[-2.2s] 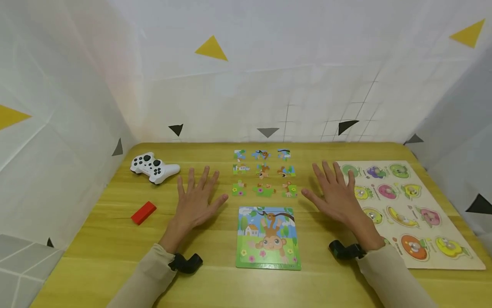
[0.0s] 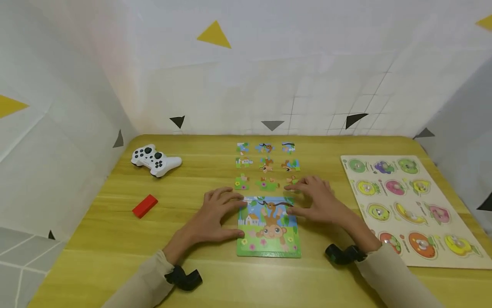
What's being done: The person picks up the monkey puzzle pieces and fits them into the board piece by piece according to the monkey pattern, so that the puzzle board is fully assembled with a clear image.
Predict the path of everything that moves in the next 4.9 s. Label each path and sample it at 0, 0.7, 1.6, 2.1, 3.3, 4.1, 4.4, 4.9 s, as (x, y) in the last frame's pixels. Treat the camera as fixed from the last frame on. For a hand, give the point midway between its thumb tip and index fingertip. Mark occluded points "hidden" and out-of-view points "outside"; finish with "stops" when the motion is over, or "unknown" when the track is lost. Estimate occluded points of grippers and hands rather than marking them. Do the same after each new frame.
puzzle piece with sky and leaves: (243, 147) (243, 147) (243, 145) (243, 142) (256, 182) (250, 204) stops
right hand: (290, 198) (256, 145) (250, 146) (252, 140) (265, 176) (260, 202) (259, 208) (257, 210)

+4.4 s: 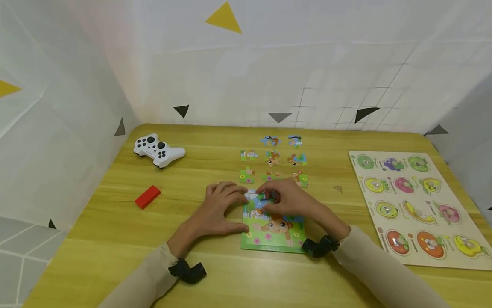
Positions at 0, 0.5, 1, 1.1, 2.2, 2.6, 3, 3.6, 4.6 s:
right hand: (264, 202) (262, 204) (261, 205) (261, 205) (263, 199) (273, 180) (282, 161) (284, 144) (278, 140)

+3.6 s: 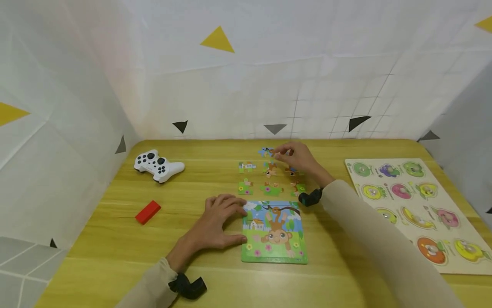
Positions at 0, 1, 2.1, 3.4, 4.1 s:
puzzle piece with monkey tail: (267, 151) (267, 151) (269, 150) (270, 209) (269, 209)
right hand: (280, 155) (274, 151) (278, 147) (280, 206) (277, 208)

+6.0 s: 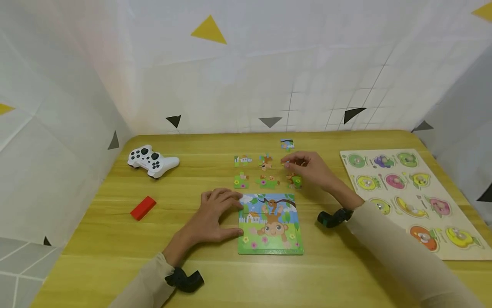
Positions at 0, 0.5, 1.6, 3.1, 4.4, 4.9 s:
puzzle piece with dark branch: (288, 145) (288, 145) (288, 143) (292, 151) (288, 199) (286, 201)
right hand: (289, 164) (298, 152) (292, 142) (300, 150) (291, 200) (288, 202)

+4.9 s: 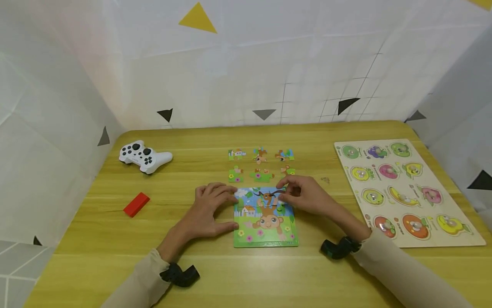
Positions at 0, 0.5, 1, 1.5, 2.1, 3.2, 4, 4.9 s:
right hand: (283, 195) (283, 195) (278, 203) (278, 204) (277, 202) (258, 168) (248, 152) (243, 154)

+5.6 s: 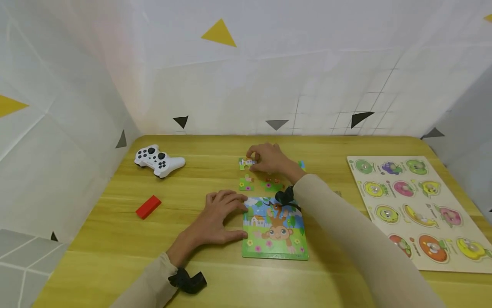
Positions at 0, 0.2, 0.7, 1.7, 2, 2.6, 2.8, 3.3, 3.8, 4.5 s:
puzzle piece with house: (248, 163) (248, 163) (247, 163) (259, 170) (264, 190) (260, 223) (258, 225) (257, 223) stops
right hand: (253, 163) (253, 163) (254, 163) (266, 170) (272, 191) (269, 225) (268, 228) (265, 228) (261, 230) (260, 229)

